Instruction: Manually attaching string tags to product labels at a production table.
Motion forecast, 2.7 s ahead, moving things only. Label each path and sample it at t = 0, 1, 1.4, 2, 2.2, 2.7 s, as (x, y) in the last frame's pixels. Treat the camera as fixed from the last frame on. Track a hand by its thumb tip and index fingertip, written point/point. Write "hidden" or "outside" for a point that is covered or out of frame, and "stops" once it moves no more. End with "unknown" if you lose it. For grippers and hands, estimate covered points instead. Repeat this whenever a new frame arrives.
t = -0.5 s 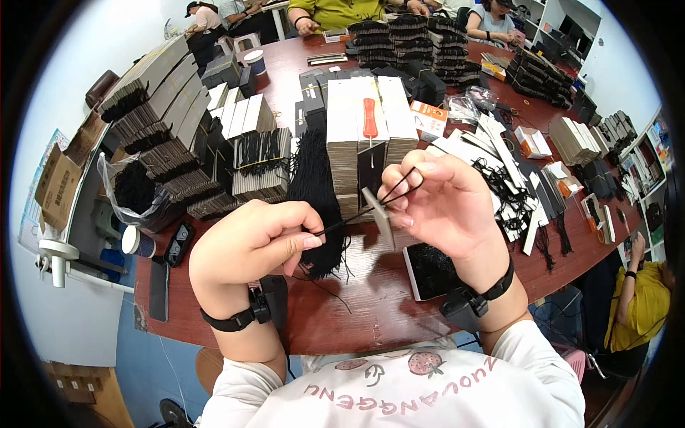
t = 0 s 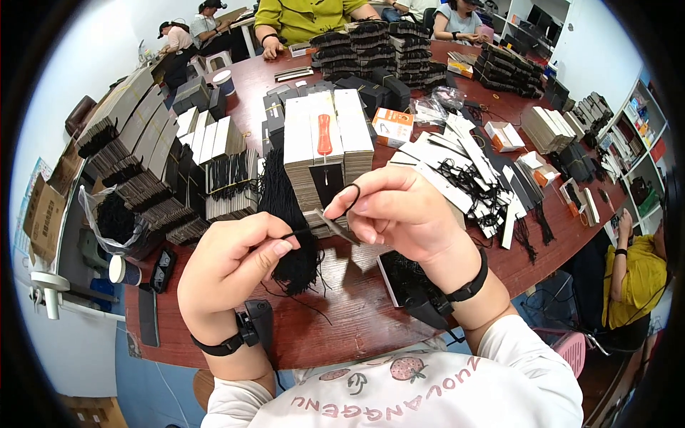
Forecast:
gray cardboard label: (338, 228) (339, 248) (338, 247) (331, 243) (335, 244) (324, 242)
black string loop: (330, 220) (350, 206) (358, 224) (371, 214) (385, 215) (358, 233)
left hand: (289, 247)/(290, 246) (368, 266)/(336, 193) (359, 261)/(346, 201) (353, 257)/(343, 212) (353, 258)/(345, 219) (342, 257)/(334, 221)
right hand: (360, 203)/(336, 192) (362, 215)/(339, 192) (378, 224)/(368, 220) (411, 173)/(383, 163) (448, 160)/(416, 150) (372, 231)/(407, 237)

